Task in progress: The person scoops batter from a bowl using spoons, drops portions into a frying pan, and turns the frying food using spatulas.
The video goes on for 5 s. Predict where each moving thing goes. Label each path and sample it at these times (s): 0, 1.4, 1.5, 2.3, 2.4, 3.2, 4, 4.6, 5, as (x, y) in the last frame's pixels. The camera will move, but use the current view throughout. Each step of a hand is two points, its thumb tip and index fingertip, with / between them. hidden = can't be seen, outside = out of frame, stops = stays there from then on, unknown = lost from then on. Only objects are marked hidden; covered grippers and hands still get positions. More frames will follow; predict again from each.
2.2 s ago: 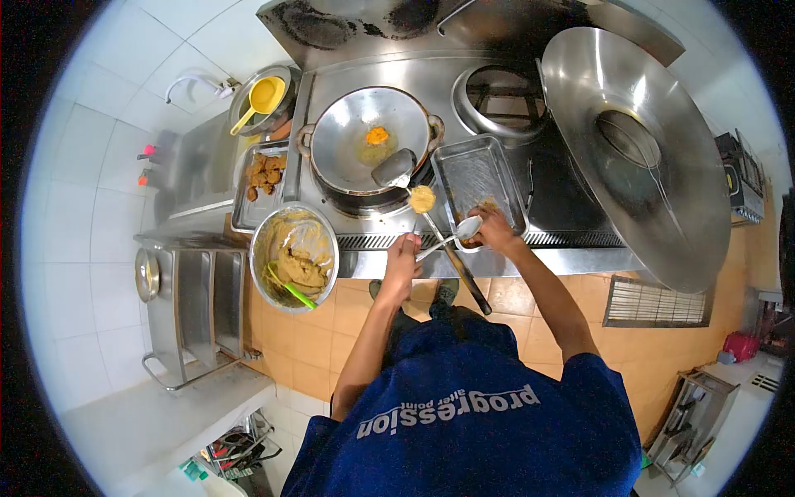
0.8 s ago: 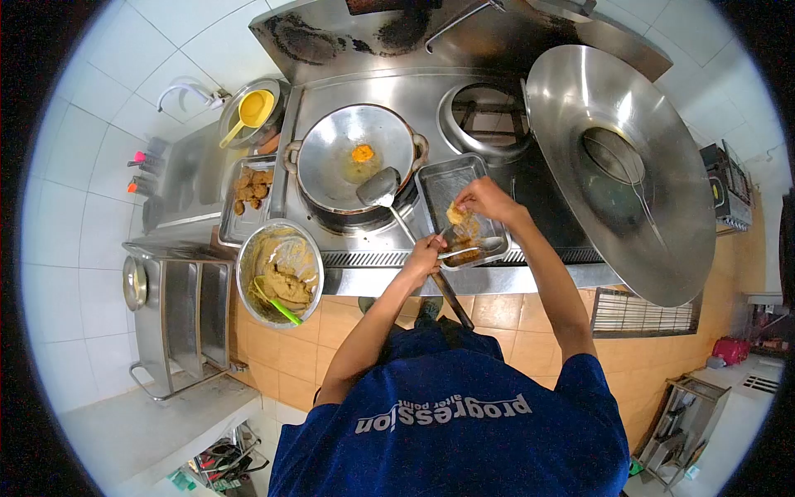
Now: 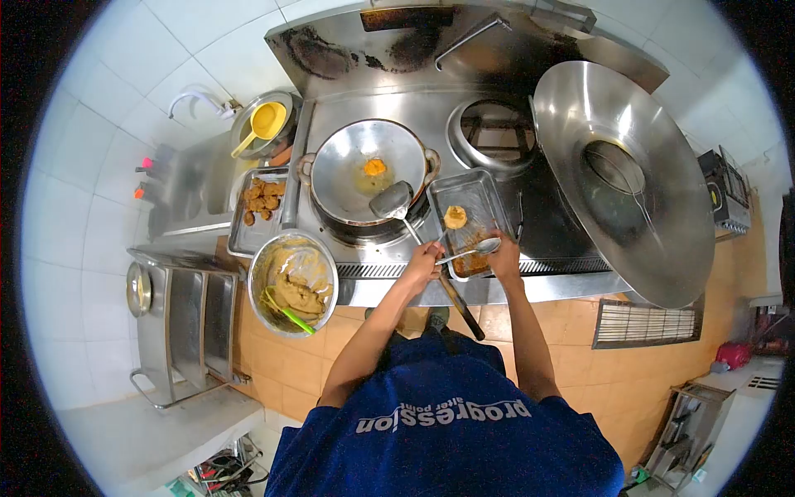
metal spoon: (470, 252) (300, 235) (302, 234) (362, 214) (372, 194) (351, 176) (382, 197) (357, 183) (357, 165)
slim metal utensil: (445, 234) (286, 232) (287, 233) (297, 221) (297, 212) (342, 194) (330, 203) (320, 205) (319, 201)
pale batter ball: (455, 217) (290, 213) (292, 213) (308, 204) (306, 195) (347, 182) (361, 194) (342, 197) (337, 187)
left hand: (438, 239)/(443, 249) (282, 244)/(289, 254) (281, 245)/(291, 255) (291, 228)/(296, 240) (291, 220)/(295, 232) (336, 197)/(342, 210) (319, 205)/(313, 219) (312, 210)/(304, 221) (311, 206)/(309, 218)
right hand: (485, 238)/(489, 239) (302, 244)/(296, 235) (303, 247)/(299, 236) (367, 200)/(364, 188) (374, 195)/(370, 187) (370, 189)/(366, 174) (396, 186)/(389, 194) (380, 173)/(371, 175) (386, 171)/(375, 163)

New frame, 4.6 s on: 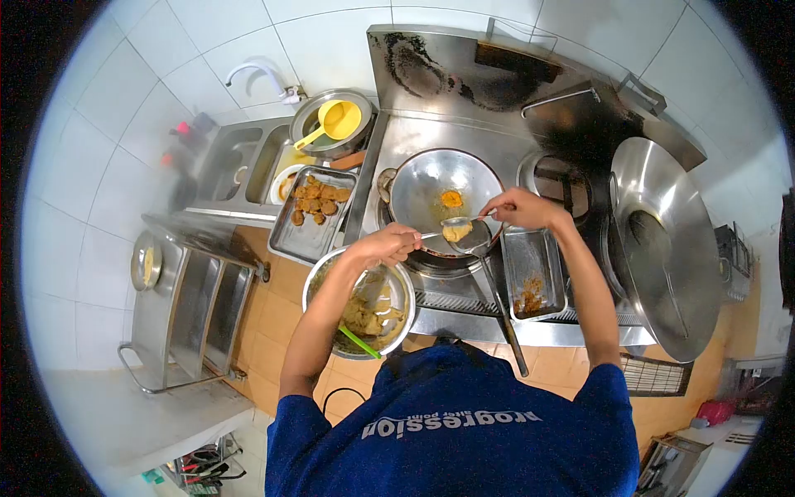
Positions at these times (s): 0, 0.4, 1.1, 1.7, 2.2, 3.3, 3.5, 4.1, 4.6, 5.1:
metal spoon: (470, 220) (478, 205) (467, 212) (468, 215) (474, 211) (462, 238) (462, 237) (461, 222) (454, 214) (444, 221)
slim metal utensil: (432, 235) (429, 229) (428, 225) (426, 236) (426, 228) (425, 231) (428, 232) (422, 233) (420, 234) (415, 234)
pale batter ball: (456, 231) (452, 220) (446, 215) (450, 224) (445, 213) (440, 214) (444, 218) (457, 217) (435, 220) (429, 219)
right hand: (496, 217)/(484, 215) (506, 218)/(496, 207) (492, 225)/(487, 215) (490, 225)/(476, 226) (484, 237)/(481, 223) (482, 256)/(476, 239) (487, 253)/(477, 236) (479, 230)/(468, 216) (477, 228)/(466, 215) (473, 234)/(462, 220)

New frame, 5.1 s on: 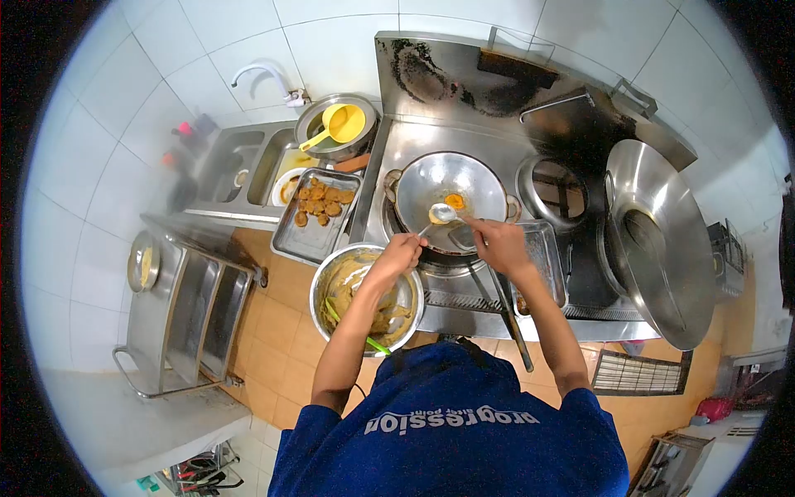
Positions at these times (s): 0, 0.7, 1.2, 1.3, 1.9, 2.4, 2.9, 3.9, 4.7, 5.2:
metal spoon: (453, 216) (455, 216) (511, 217) (519, 222) (520, 222) (483, 236) (452, 245) (398, 228) (432, 204) (428, 192)
slim metal utensil: (425, 229) (427, 228) (430, 209) (431, 210) (426, 218) (451, 220) (420, 245) (365, 240) (412, 196) (419, 176)
long metal spatula with wooden handle: (498, 286) (498, 286) (498, 286) (498, 286) (498, 286) (498, 286) (495, 277) (518, 211) (531, 200) (528, 227)
left hand: (420, 235)/(424, 244) (422, 234)/(427, 243) (426, 225)/(422, 223) (425, 225)/(423, 219) (427, 228)/(419, 222) (452, 243)/(455, 254) (432, 260)/(427, 266) (382, 250)/(379, 258) (419, 207)/(413, 204) (422, 200)/(416, 190)
right hand: (481, 228)/(471, 215) (473, 230)/(469, 214) (518, 233)/(516, 222) (528, 239)/(526, 228) (531, 238)/(528, 228) (479, 253)/(474, 249) (485, 286)/(496, 274) (543, 229)/(544, 218) (557, 215)/(557, 204) (544, 258)/(543, 247)

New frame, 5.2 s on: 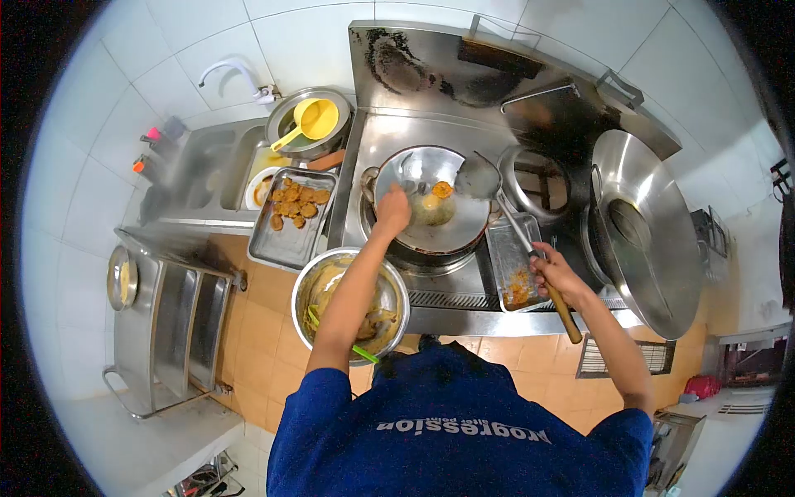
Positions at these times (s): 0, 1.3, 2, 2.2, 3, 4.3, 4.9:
metal spoon: (407, 190) hidden hidden (417, 182) (392, 224) (388, 238) (391, 237)
slim metal utensil: (397, 174) (424, 153) (421, 151) (396, 154) (363, 211) hidden hidden
long metal spatula with wooden handle: (513, 224) (479, 225) (473, 236) (464, 254) (453, 261) stops
golden fried fritter: (441, 189) (437, 184) (455, 199) (443, 218) (425, 227) (423, 225) (418, 225)
left hand: (402, 199)/(396, 189) (414, 179)/(412, 169) (410, 186)/(407, 173) (395, 189)/(391, 180) (373, 234)/(365, 233) (368, 247)/(362, 248) (372, 245)/(365, 245)
right hand: (532, 258)/(531, 245) (479, 228)/(476, 217) (483, 256)/(480, 242) (477, 281)/(475, 260) (465, 297)/(464, 272) stops

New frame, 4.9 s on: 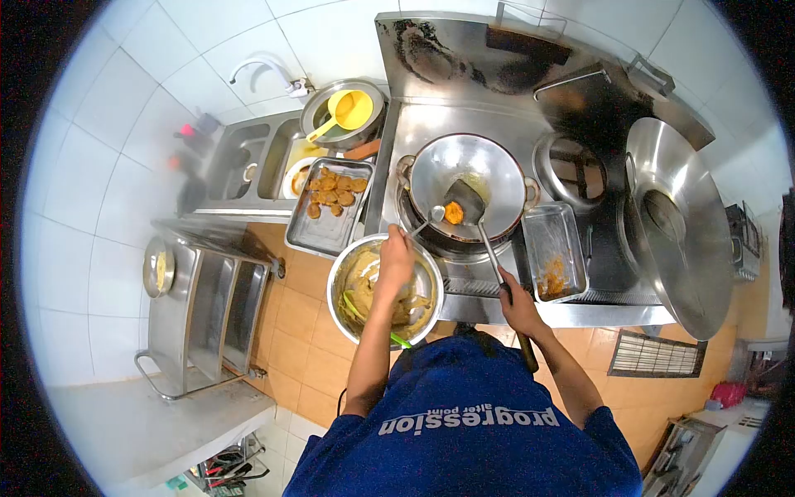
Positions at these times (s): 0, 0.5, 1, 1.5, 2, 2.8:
metal spoon: (426, 224) (428, 224) (444, 212) (440, 213) (428, 213) (396, 197)
left hand: (407, 231)/(400, 232) (408, 232)/(401, 231) (421, 218)/(415, 221) (415, 221)/(409, 223) (404, 219)/(396, 223) (371, 209)/(364, 213)
right hand: (503, 288)/(503, 262) (504, 289)/(503, 265) (500, 286)/(500, 261) (502, 285)/(500, 261) (502, 287)/(501, 260) (505, 262)/(498, 245)

